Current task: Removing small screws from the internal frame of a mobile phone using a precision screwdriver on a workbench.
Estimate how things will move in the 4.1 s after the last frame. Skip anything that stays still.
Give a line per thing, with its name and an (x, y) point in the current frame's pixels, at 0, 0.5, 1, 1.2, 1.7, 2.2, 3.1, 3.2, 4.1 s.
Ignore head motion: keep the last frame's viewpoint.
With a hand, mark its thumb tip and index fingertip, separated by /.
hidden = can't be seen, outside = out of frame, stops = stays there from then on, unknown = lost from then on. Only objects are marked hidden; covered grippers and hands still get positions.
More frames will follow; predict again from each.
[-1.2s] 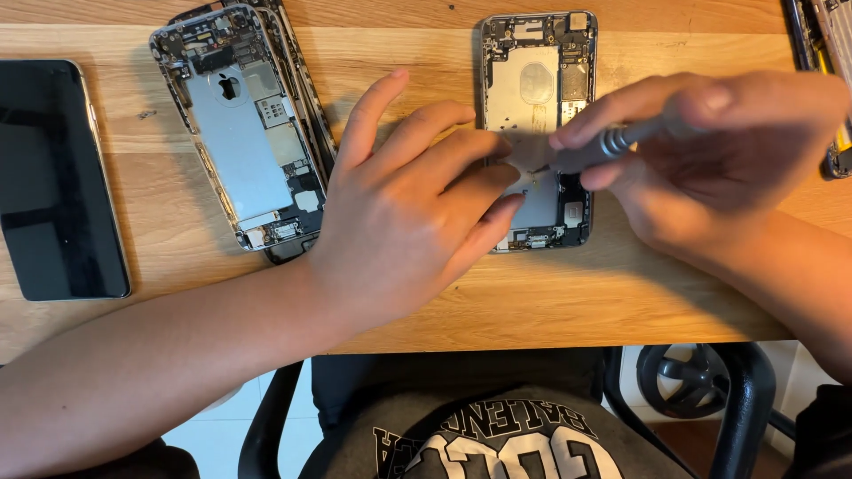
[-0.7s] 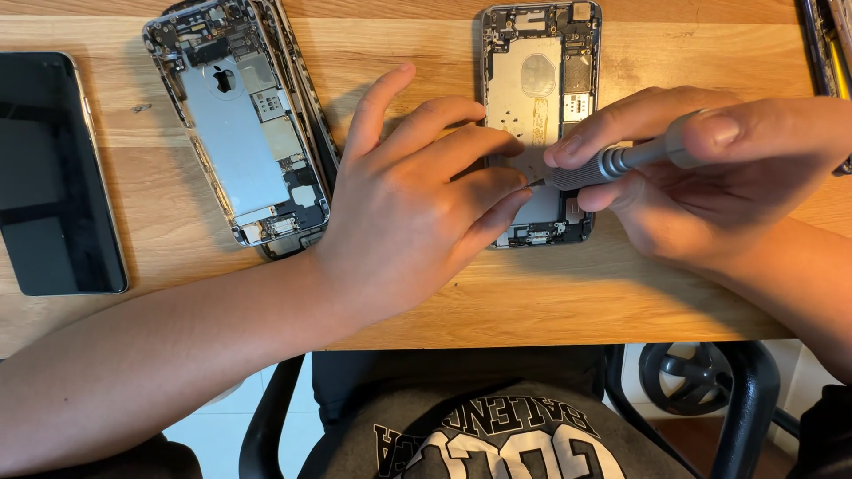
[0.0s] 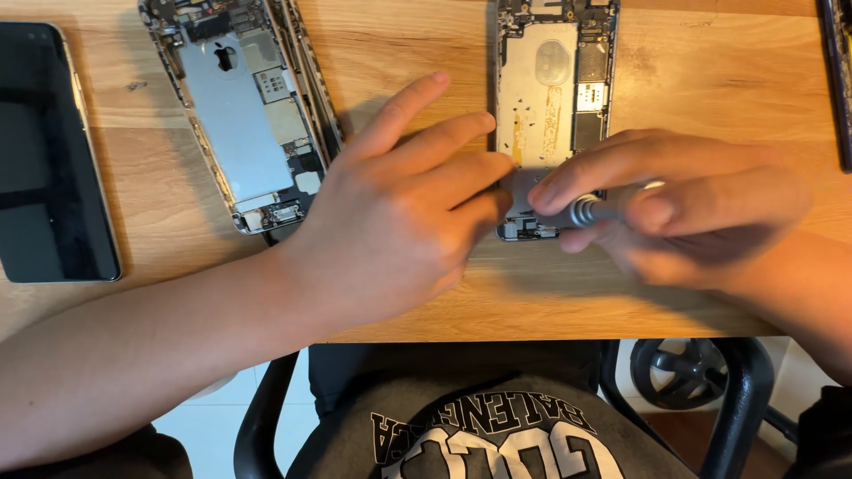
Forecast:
silver precision screwdriver: (588, 210) (569, 223) (564, 226) (560, 241) (560, 242) (558, 249) (608, 155) (619, 153) (634, 173)
left hand: (492, 193)/(496, 208) (477, 187)/(485, 210) (475, 185)/(484, 209) (485, 179)/(489, 207) (478, 170)/(481, 206) (477, 174)/(475, 209) (493, 173)/(495, 201) (499, 180)/(506, 192) (541, 192)/(514, 189)
right hand: (620, 234)/(596, 210) (593, 268)/(597, 245) (604, 265)/(592, 245) (565, 276)/(561, 253) (587, 299)/(591, 240) (570, 294)/(547, 247) (627, 170)/(677, 117) (623, 174)/(704, 111) (631, 160)/(721, 129)

